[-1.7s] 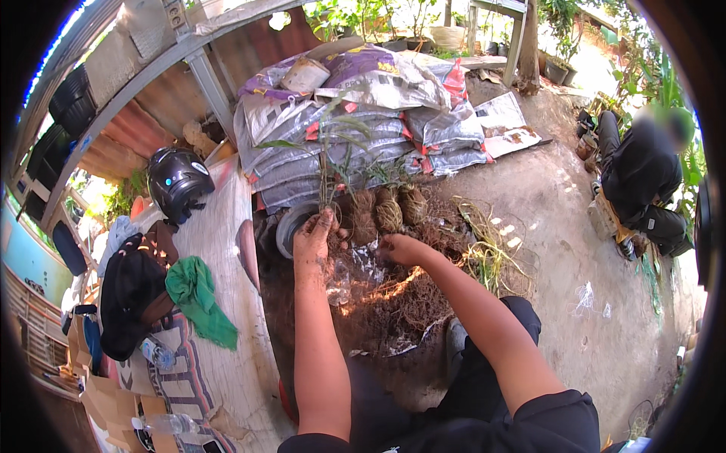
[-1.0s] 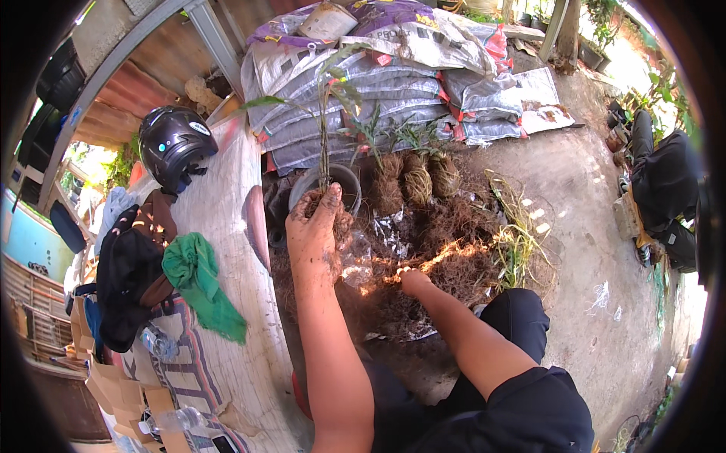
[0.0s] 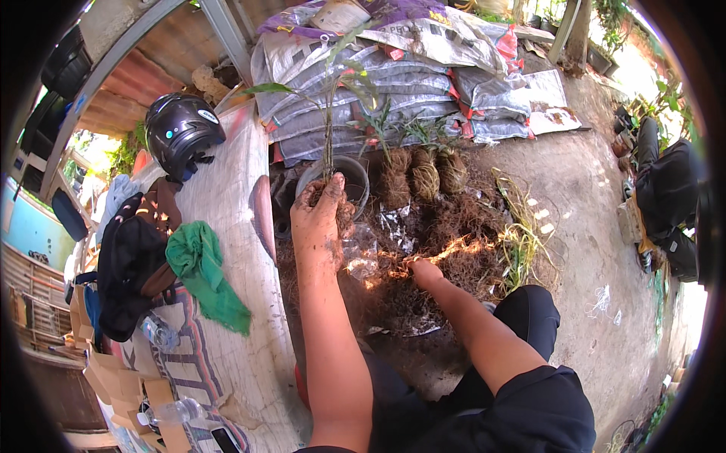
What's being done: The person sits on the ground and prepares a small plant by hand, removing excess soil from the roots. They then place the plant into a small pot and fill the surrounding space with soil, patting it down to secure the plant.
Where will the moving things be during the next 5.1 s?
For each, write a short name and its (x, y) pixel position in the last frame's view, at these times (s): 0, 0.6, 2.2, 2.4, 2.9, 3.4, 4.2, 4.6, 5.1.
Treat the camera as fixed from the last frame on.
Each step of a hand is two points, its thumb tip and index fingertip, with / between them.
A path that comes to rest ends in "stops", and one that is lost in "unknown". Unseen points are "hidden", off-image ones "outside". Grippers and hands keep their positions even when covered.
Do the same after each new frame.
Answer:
leafy seedling with soil root ball: (328, 185) (337, 189) (364, 185) (356, 188) (345, 188) (360, 183) (389, 190) (390, 192) (393, 197)
left hand: (334, 176)/(329, 188) (350, 179)/(347, 187) (350, 175)/(365, 179) (340, 173)/(350, 182) (341, 176)/(341, 180) (370, 177)/(367, 177) (347, 174)/(391, 180) (346, 182)/(389, 183) (357, 183)/(392, 190)
right hand: (414, 277)/(409, 267) (424, 202)/(417, 199) (383, 223)/(394, 181) (384, 229)/(387, 200) (414, 235)/(404, 219) (396, 206)/(393, 185) (390, 217)/(393, 180) (387, 217)/(399, 188) (387, 214)/(387, 196)

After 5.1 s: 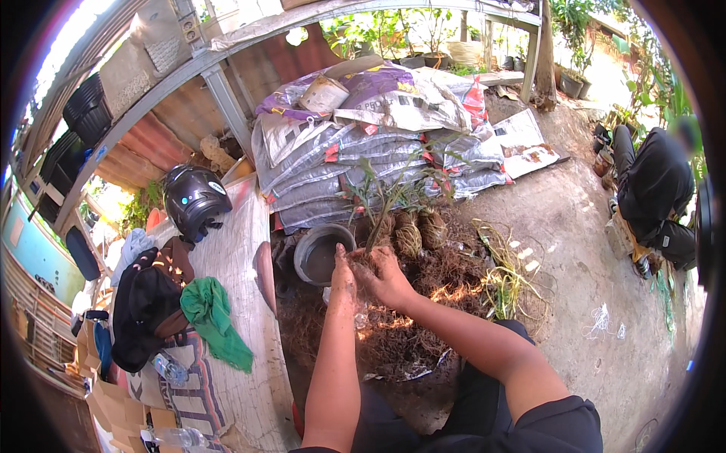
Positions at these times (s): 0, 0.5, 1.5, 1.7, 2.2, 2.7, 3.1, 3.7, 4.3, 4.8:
leafy seedling with soil root ball: (365, 255) (373, 253) (370, 251) (371, 252) (369, 251) (338, 260) (339, 258) (369, 255) (367, 248) (377, 247)
left hand: (337, 246)/(366, 249) (345, 249)/(375, 246) (341, 255)/(363, 249) (343, 257)/(366, 251) (339, 256)/(362, 251) (310, 254)/(337, 255) (314, 249)/(336, 255) (349, 245)/(359, 253) (342, 249)/(360, 246) (358, 249)/(374, 248)
right hand: (359, 268)/(359, 254) (370, 259)/(371, 252) (362, 267)/(362, 251) (363, 268)/(363, 252) (358, 268)/(358, 251) (358, 288)/(357, 264) (371, 277)/(368, 270) (387, 256)/(382, 243) (362, 254)/(365, 243) (374, 252)/(374, 248)

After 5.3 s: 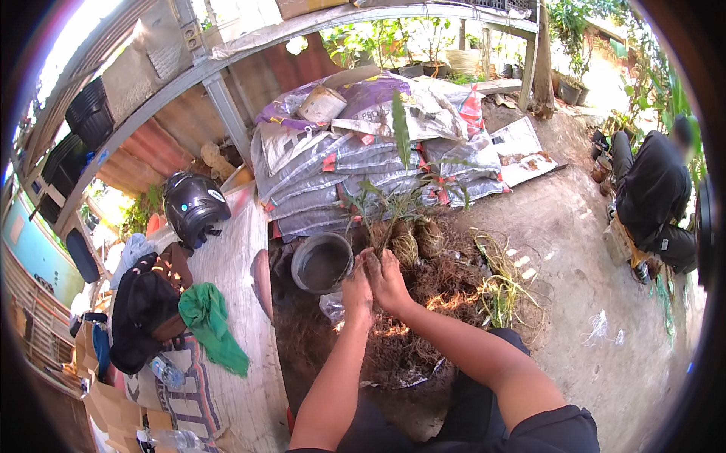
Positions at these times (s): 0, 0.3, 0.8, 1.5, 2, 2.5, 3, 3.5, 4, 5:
leafy seedling with soil root ball: (375, 254) (365, 254) (313, 261) (302, 257) (294, 261) (296, 265) (306, 266) (326, 263) (354, 261) (364, 248)
left hand: (356, 257)/(369, 255) (349, 253)/(363, 253) (291, 253)/(314, 258) (278, 252)/(303, 254) (272, 254)/(295, 259) (273, 259)/(296, 261) (283, 259)/(305, 261) (305, 256)/(326, 259) (331, 254)/(350, 255) (351, 247)/(366, 247)
right hand: (370, 260)/(371, 254) (362, 257)/(357, 253) (385, 303)/(387, 297) (392, 330)/(390, 320) (408, 325)/(410, 320) (414, 326)/(408, 320) (401, 289)/(398, 288) (389, 253)/(382, 253) (382, 234)/(372, 232) (365, 251)/(355, 245)

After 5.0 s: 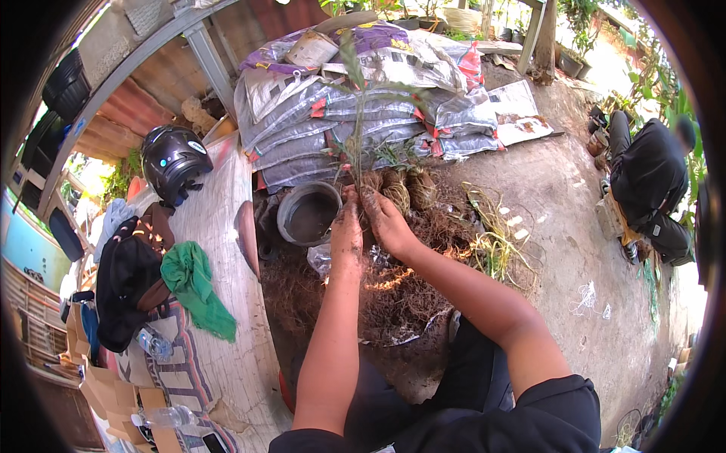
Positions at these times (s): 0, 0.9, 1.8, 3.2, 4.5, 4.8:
leafy seedling with soil root ball: (360, 195) (356, 210) (340, 221) (347, 222) (353, 215) (355, 214)
left hand: (346, 194)/(361, 194) (322, 210)/(354, 202) (310, 223)/(341, 214) (313, 224)/(342, 214) (325, 217)/(350, 212) (332, 216)/(354, 212)
right hand: (361, 197)/(349, 191) (357, 208)/(352, 204) (343, 231)/(336, 219) (342, 230)/(336, 222) (347, 223)/(346, 217) (350, 223)/(350, 219)

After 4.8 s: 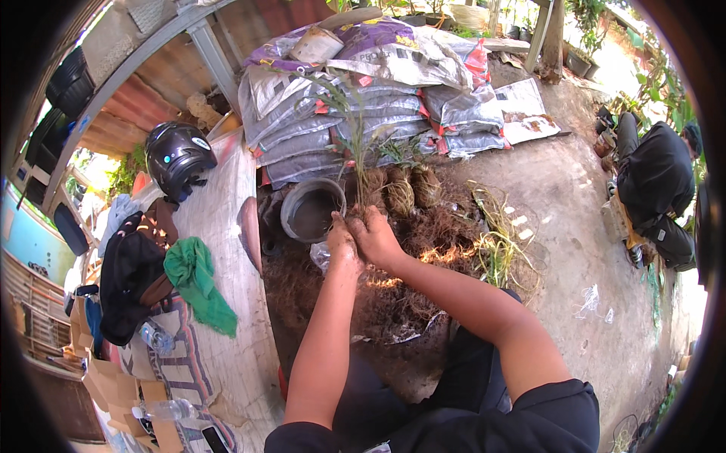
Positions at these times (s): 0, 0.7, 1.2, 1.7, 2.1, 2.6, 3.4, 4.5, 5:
leafy seedling with soil root ball: (357, 212) (361, 208) (358, 206) (356, 203) (354, 211) (341, 210) (317, 200) (315, 206) (331, 208)
left hand: (334, 213)/(356, 209) (342, 207)/(359, 206) (337, 206)/(356, 203) (331, 200)/(357, 194) (333, 211)/(352, 208) (317, 201)/(343, 201) (289, 198)/(316, 192) (286, 205)/(312, 198) (302, 204)/(328, 201)
right hand: (351, 220)/(352, 216) (355, 217)/(356, 209) (353, 217)/(351, 205) (350, 210)/(349, 199) (347, 220)/(345, 209) (374, 193)/(368, 193) (383, 284)/(387, 276) (392, 273)/(393, 266) (382, 194)/(378, 194)

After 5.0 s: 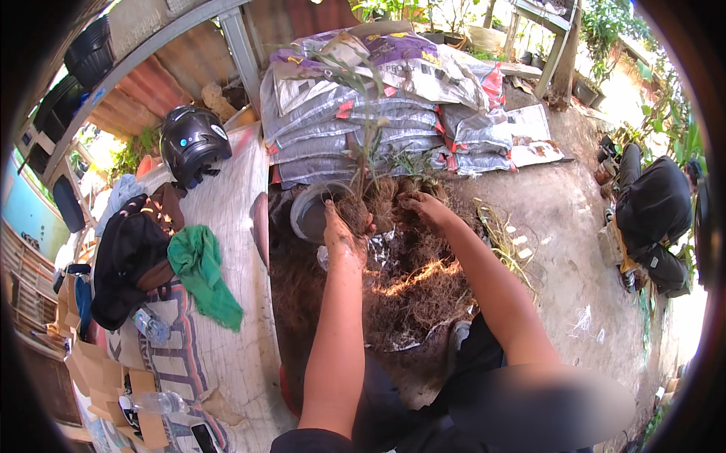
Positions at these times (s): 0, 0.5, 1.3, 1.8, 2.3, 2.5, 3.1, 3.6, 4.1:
leafy seedling with soil root ball: (354, 208) (372, 199) (373, 209) (377, 203) (374, 209) (370, 210) (379, 208) (378, 209) (381, 217)
left hand: (326, 201)/(351, 201) (350, 204)/(373, 199) (346, 206)/(371, 205) (357, 202)/(375, 199) (354, 212)/(372, 210) (347, 206)/(370, 204) (338, 205)/(376, 200) (352, 205)/(368, 201) (338, 216)/(379, 211)
right hand: (402, 201)/(397, 200) (378, 200)/(373, 188) (369, 219)/(364, 207) (371, 220)/(372, 199) (368, 226)/(366, 204) (367, 218)/(366, 196) (371, 222)/(371, 204) (369, 215)/(374, 191) (370, 226)/(373, 215)

